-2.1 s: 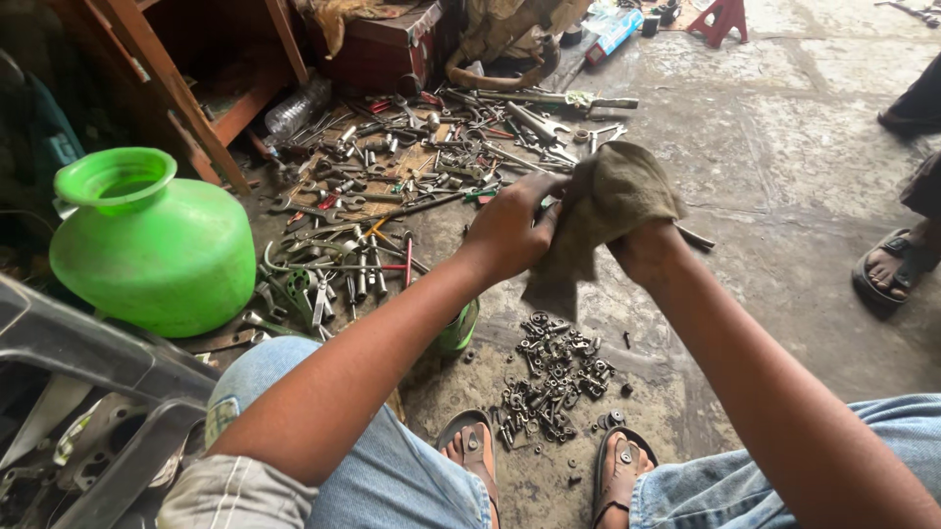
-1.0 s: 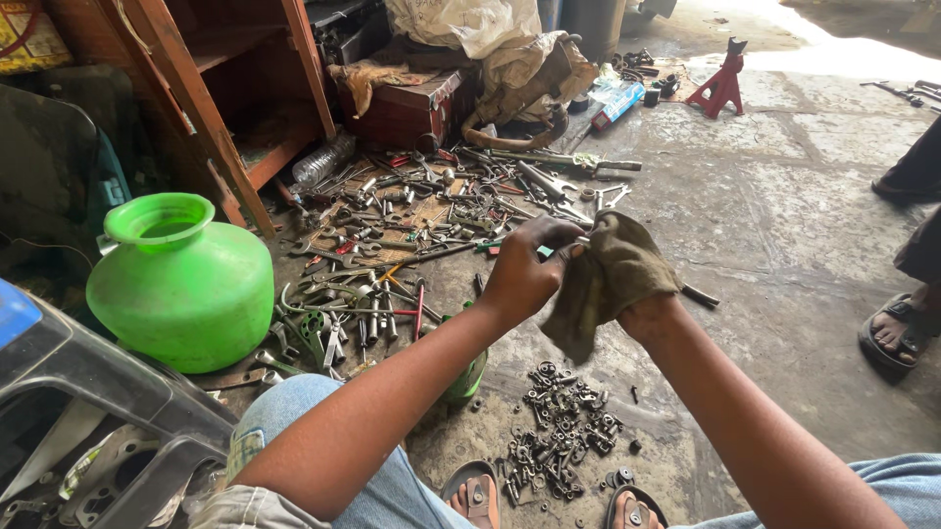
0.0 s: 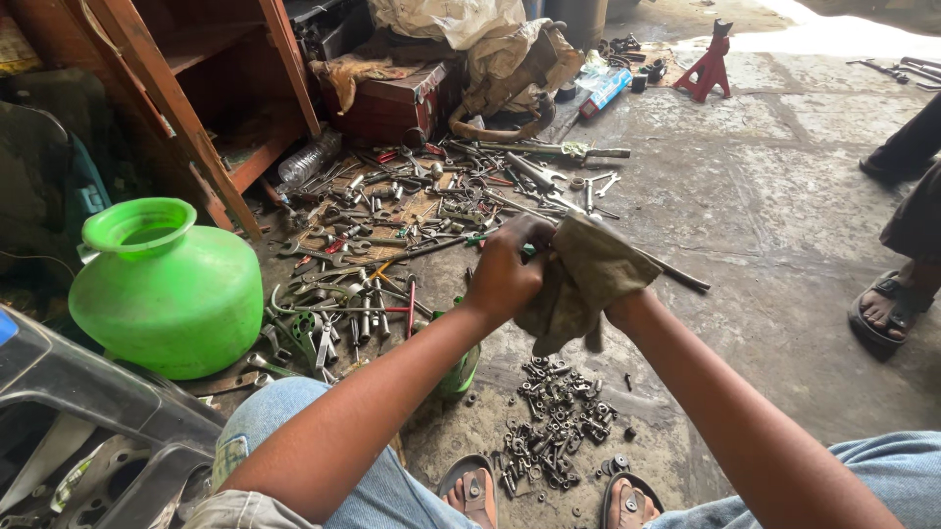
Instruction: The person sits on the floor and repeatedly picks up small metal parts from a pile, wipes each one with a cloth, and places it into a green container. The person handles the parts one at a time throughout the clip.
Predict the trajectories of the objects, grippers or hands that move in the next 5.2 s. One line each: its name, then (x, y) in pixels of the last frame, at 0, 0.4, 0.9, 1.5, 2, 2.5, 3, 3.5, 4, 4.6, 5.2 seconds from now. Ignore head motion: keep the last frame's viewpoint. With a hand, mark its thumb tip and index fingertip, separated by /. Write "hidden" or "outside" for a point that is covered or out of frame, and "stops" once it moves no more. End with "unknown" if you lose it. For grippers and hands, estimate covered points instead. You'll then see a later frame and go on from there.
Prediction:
olive-brown cloth rag: (585, 276) (586, 276) (591, 270) (612, 268) (646, 245) (665, 232) (746, 210) (730, 232) (732, 230) (725, 236) (726, 240)
left hand: (546, 250)/(552, 239) (546, 246)/(552, 232) (551, 259)/(561, 241) (528, 263)/(528, 251) (447, 306)/(448, 300) (467, 311)/(458, 295) (497, 363)/(505, 360) (554, 402)/(577, 376) (536, 397)/(545, 384) (515, 410)/(521, 388) (511, 413)/(520, 392)
right hand: (548, 239)/(555, 248) (575, 218)/(566, 225) (566, 246)/(559, 239) (593, 215)/(596, 218) (638, 190)/(639, 194) (668, 166)/(671, 172) (764, 148)/(767, 155) (736, 169)/(743, 175) (732, 170)/(738, 177) stops

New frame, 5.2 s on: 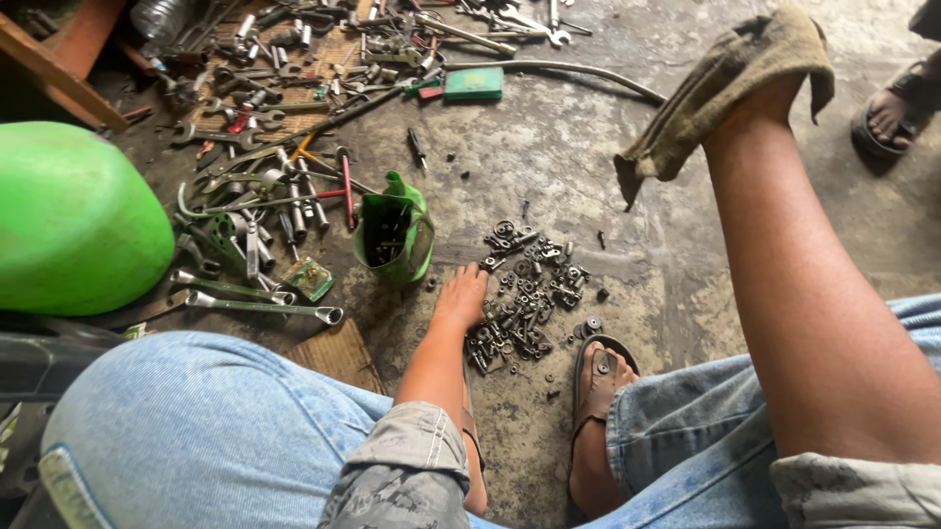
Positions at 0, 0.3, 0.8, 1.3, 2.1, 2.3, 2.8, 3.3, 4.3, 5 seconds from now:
olive-brown cloth rag: (728, 82) (702, 101) (593, 161) (532, 208) (569, 194) (589, 195) (555, 224) (585, 138) (544, 208) (552, 205)
brass ring plate with holes: hidden hidden (515, 142) (505, 160) (524, 137) (525, 132) (530, 131) (529, 137) hidden hidden
left hand: (475, 304)/(483, 281) (481, 286)/(486, 259) (506, 162)/(506, 129) (484, 147)/(501, 131) (516, 146)/(523, 149) (512, 144)/(527, 147) (531, 161)/(547, 150) (510, 138)/(528, 134) (507, 184)/(526, 173) (515, 182)/(526, 169)
right hand: outside outside/(726, 7) (555, 114)/(564, 121) (544, 128)/(533, 130) (580, 125)/(553, 122) (542, 128)/(533, 136) (587, 86)/(562, 118) (605, 122)/(585, 57) (554, 141)/(545, 117) (546, 114)/(536, 104)

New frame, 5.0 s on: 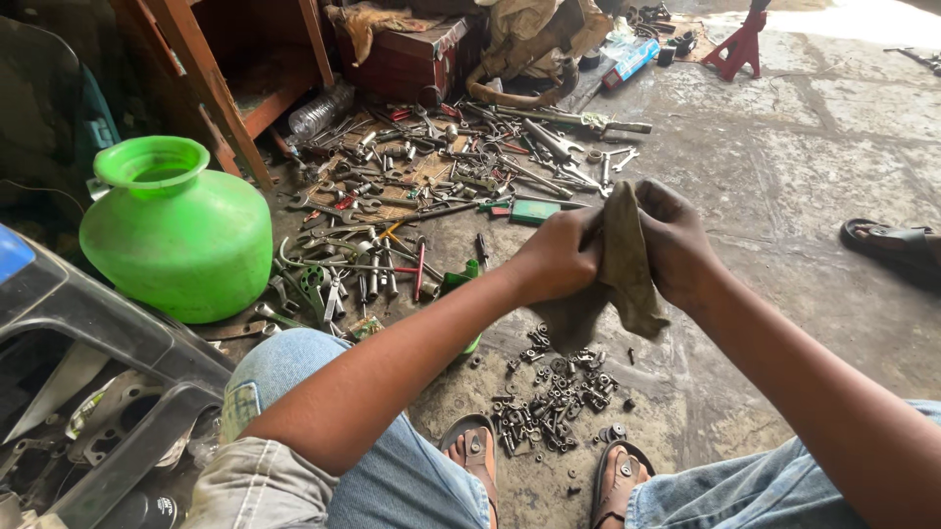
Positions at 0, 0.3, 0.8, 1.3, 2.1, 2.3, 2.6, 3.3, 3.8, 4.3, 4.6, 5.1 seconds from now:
olive-brown cloth rag: (620, 267) (608, 264) (618, 278) (601, 250) (617, 263) (616, 289) (595, 269) (607, 287) (609, 286) (586, 285) (601, 295) (640, 278)
brass ring plate with holes: hidden (588, 227) (595, 215) (604, 201) (609, 198) hidden hidden hidden (615, 205) (596, 219) hidden hidden
left hand: (599, 242)/(606, 237) (579, 222)/(585, 225) (603, 244)/(603, 240) (592, 193)/(594, 175) (606, 217)/(621, 168) (605, 243)/(626, 197) (588, 258)/(627, 224) (604, 239)/(609, 217) (604, 212)/(605, 200) (585, 220)/(589, 211) (592, 256)/(602, 228) (491, 259)/(501, 246)
right hand: (626, 202)/(617, 197) (633, 229)/(613, 198) (626, 217)/(616, 205) (643, 212)/(633, 187) (637, 204)/(632, 205) (630, 201)/(629, 219) (612, 226)/(609, 213) (624, 217)/(610, 223) (638, 217)/(618, 219) (608, 234)/(591, 227) (619, 213)/(604, 238) (667, 209)/(650, 220)

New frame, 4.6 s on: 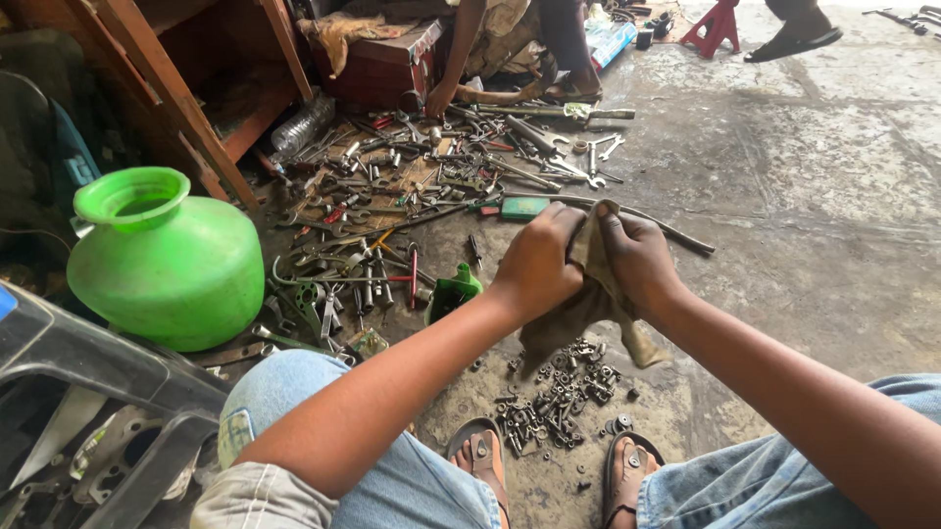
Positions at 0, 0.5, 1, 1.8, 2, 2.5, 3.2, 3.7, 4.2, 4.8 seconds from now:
olive-brown cloth rag: (588, 291) (627, 270) (612, 274) (613, 276) (611, 277) (613, 279) (605, 266) (616, 262) (639, 252) (661, 254)
left hand: (575, 253)/(582, 225) (479, 262)/(488, 249) (449, 268)/(455, 257) (443, 264)/(450, 253) (442, 265)/(449, 252) (452, 303)/(453, 283) (587, 259)/(584, 245) (616, 243)/(629, 243) (637, 295)/(644, 295) (664, 355)/(668, 348)
right hand: (600, 208)/(587, 234) (648, 200)/(632, 212) (636, 200)/(622, 217) (633, 203)/(617, 223) (633, 205)/(617, 222) (632, 207)/(616, 223) (620, 223)/(615, 220) (631, 229)/(623, 223) (627, 220)/(612, 239) (658, 191)/(638, 212)

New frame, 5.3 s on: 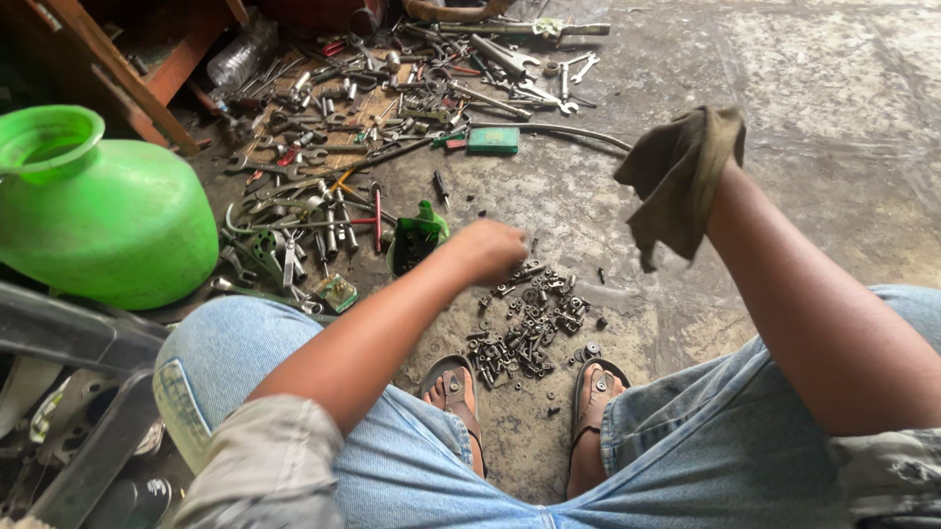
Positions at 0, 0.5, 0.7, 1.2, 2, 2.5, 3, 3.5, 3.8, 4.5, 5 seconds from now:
olive-brown cloth rag: (679, 173) (676, 184) (675, 180) (673, 175) (705, 189) (711, 202) (603, 202) (583, 217) (578, 214) (582, 192) (600, 214)
short steel shaft: hidden hidden hidden hidden hidden hidden (550, 166) hidden hidden hidden (568, 136)
left hand: (515, 260)/(511, 264) (471, 275)/(468, 270) (455, 336)/(469, 305) (483, 333)/(490, 322) (526, 267)/(528, 257) (510, 262)/(505, 245) (548, 171)/(547, 157) (530, 172)/(540, 167) (526, 165)/(533, 156) (552, 109)/(542, 155) (568, 150)/(547, 160)
right hand: (679, 85)/(656, 107) (673, 106)/(655, 124) (674, 103)/(658, 120) (661, 101)/(649, 117) (672, 150)/(672, 158) (696, 156)/(703, 161) (565, 177)/(563, 179) (555, 216)/(541, 196) (560, 154)/(544, 165) (568, 151)/(572, 153) (579, 189)/(573, 180)

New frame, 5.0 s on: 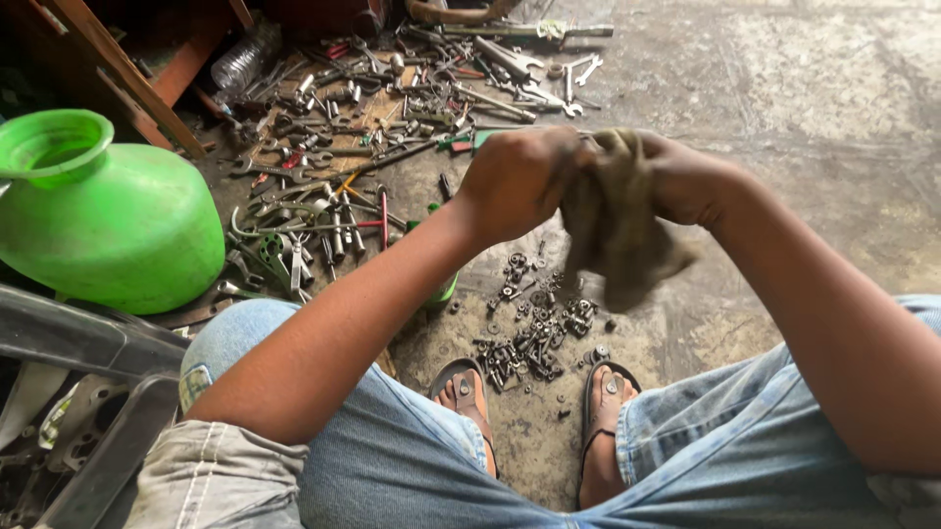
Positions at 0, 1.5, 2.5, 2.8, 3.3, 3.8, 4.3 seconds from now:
olive-brown cloth rag: (615, 213) (581, 179) (589, 206) (590, 150) (589, 170) (604, 219) (607, 160)
short steel shaft: (584, 135) (547, 124) (559, 126) (543, 132) (574, 123) hidden hidden
left hand: (585, 149)/(562, 160) (521, 99)/(521, 140) (546, 127)/(530, 120) (558, 128)/(560, 112) (560, 141)/(557, 135) (565, 142)/(573, 129) (578, 145)/(575, 174)
right hand: (593, 188)/(587, 180) (601, 130)/(590, 116) (612, 118)/(601, 122) (580, 156)/(578, 136) (613, 122)/(608, 116) (608, 112)/(590, 134) (594, 137)/(592, 147)

